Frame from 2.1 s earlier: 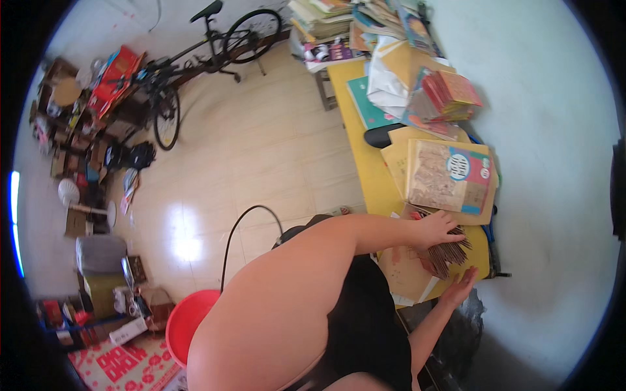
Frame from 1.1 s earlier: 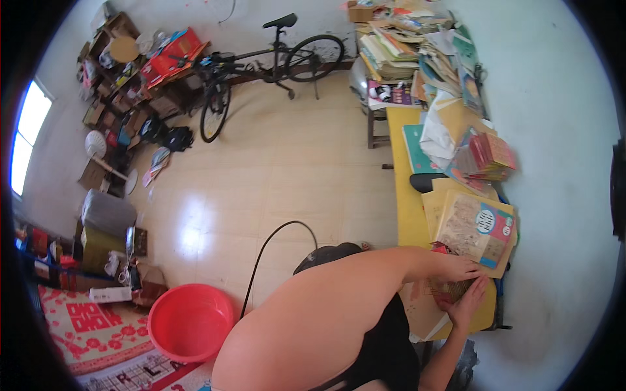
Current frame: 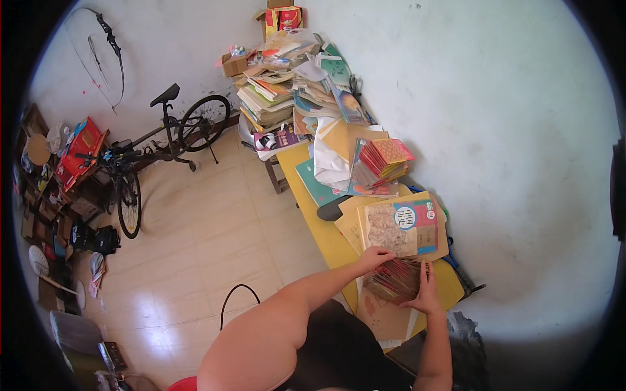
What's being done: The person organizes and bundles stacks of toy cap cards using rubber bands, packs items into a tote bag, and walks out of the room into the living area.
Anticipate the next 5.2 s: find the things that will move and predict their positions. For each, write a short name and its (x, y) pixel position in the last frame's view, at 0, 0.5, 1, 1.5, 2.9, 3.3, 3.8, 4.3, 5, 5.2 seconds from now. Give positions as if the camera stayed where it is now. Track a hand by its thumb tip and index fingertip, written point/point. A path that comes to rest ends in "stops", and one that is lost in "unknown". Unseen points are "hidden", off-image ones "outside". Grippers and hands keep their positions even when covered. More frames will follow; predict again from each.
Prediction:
stack of red and gold paper packets: (395, 280) (400, 269) (402, 262) (414, 263) (408, 267) (408, 267) hidden hidden hidden hidden
red and yellow tote bag: (285, 21) (285, 21) (285, 21) (285, 21) (285, 21) (285, 21) (285, 21) (285, 21) (276, 19) (271, 17)
left hand: (395, 256)/(394, 259) (390, 266)/(395, 249) (387, 269)/(407, 245) (381, 269)/(410, 272) (276, 217)/(280, 189) (208, 184)/(205, 165) (200, 131)/(199, 119) (243, 45)/(248, 29) (272, 28)/(272, 28) (261, 34)/(261, 34)
right hand: (400, 304)/(424, 263) (391, 292)/(435, 279) (384, 271)/(413, 280) (400, 272)/(412, 280) (296, 216)/(295, 218) (246, 172)/(246, 169) (250, 105)/(250, 100) (252, 108)/(254, 100) (248, 87)/(257, 83) (249, 77)/(258, 72)

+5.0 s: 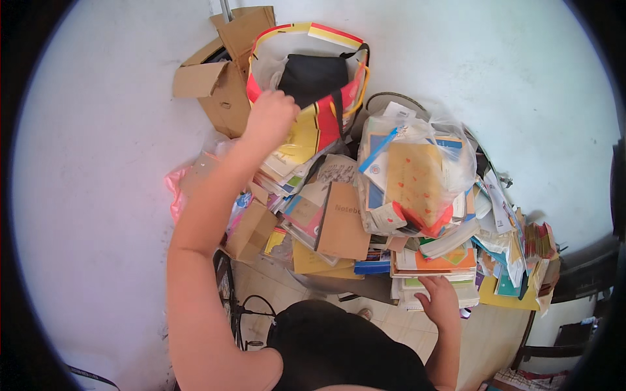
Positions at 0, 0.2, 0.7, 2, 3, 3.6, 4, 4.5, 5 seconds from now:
red and yellow tote bag: (308, 93) (310, 95) (329, 123) (277, 155) (285, 128) (290, 113) (293, 97) (290, 95) (288, 92)
black fabric pouch: (313, 78) (313, 78) (313, 78) (267, 223) (282, 130) (296, 109) (297, 64) (297, 64) hidden
left hand: (290, 119)/(290, 119) (289, 158)/(289, 155) (288, 187)/(289, 181) (261, 214)/(264, 209) (273, 102)/(275, 94) (284, 76)/(287, 67) (280, 75)/(276, 77) (277, 98)/(281, 82) (260, 83)/(272, 70)
right hand: (417, 299)/(422, 282) (412, 289)/(417, 270) (386, 163)/(405, 140) (350, 133)/(362, 99) (296, 204)/(297, 197) (296, 185)/(294, 173) (333, 147)/(331, 124) (352, 243)/(347, 229) (435, 357)/(439, 353)

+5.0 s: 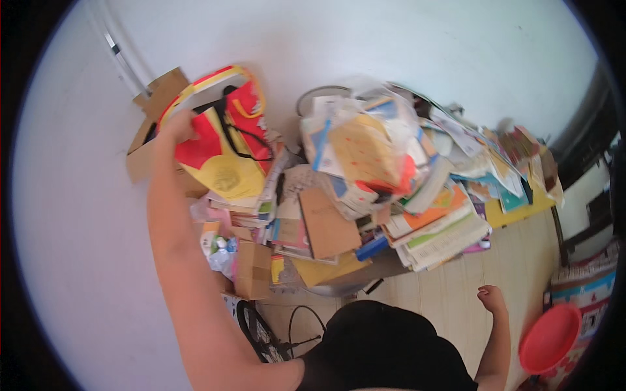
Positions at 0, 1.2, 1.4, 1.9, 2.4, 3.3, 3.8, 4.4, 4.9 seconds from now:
red and yellow tote bag: (220, 137) (318, 121) (318, 121) (318, 121) hidden hidden hidden hidden hidden
left hand: (192, 141)/(197, 125) (533, 229)/(540, 221) (560, 227)/(566, 223) (592, 235)/(591, 235) (600, 204)/(600, 204) (594, 162)/(593, 163) (600, 160)/(599, 161) (596, 154)/(595, 153) (603, 152)/(603, 153)
right hand: (478, 296)/(479, 290) (546, 304)/(544, 304) (548, 309)/(547, 309) (579, 285)/(579, 283) (593, 205)/(592, 203) (597, 172)/(596, 172) (593, 200)/(592, 201) (596, 184)/(596, 186) (599, 186)/(599, 188)

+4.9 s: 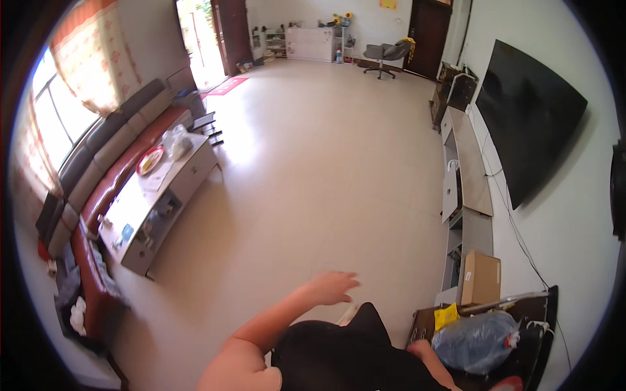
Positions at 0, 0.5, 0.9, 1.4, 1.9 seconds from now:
left hand: (348, 300)/(357, 284) (355, 171)/(355, 165) (351, 118)/(347, 119) (389, 90)/(390, 90) (373, 78)/(372, 78)
right hand: (405, 351)/(407, 350) (424, 240)/(424, 241) (397, 159)/(400, 161) (438, 162)/(438, 163) (414, 87)/(420, 92)

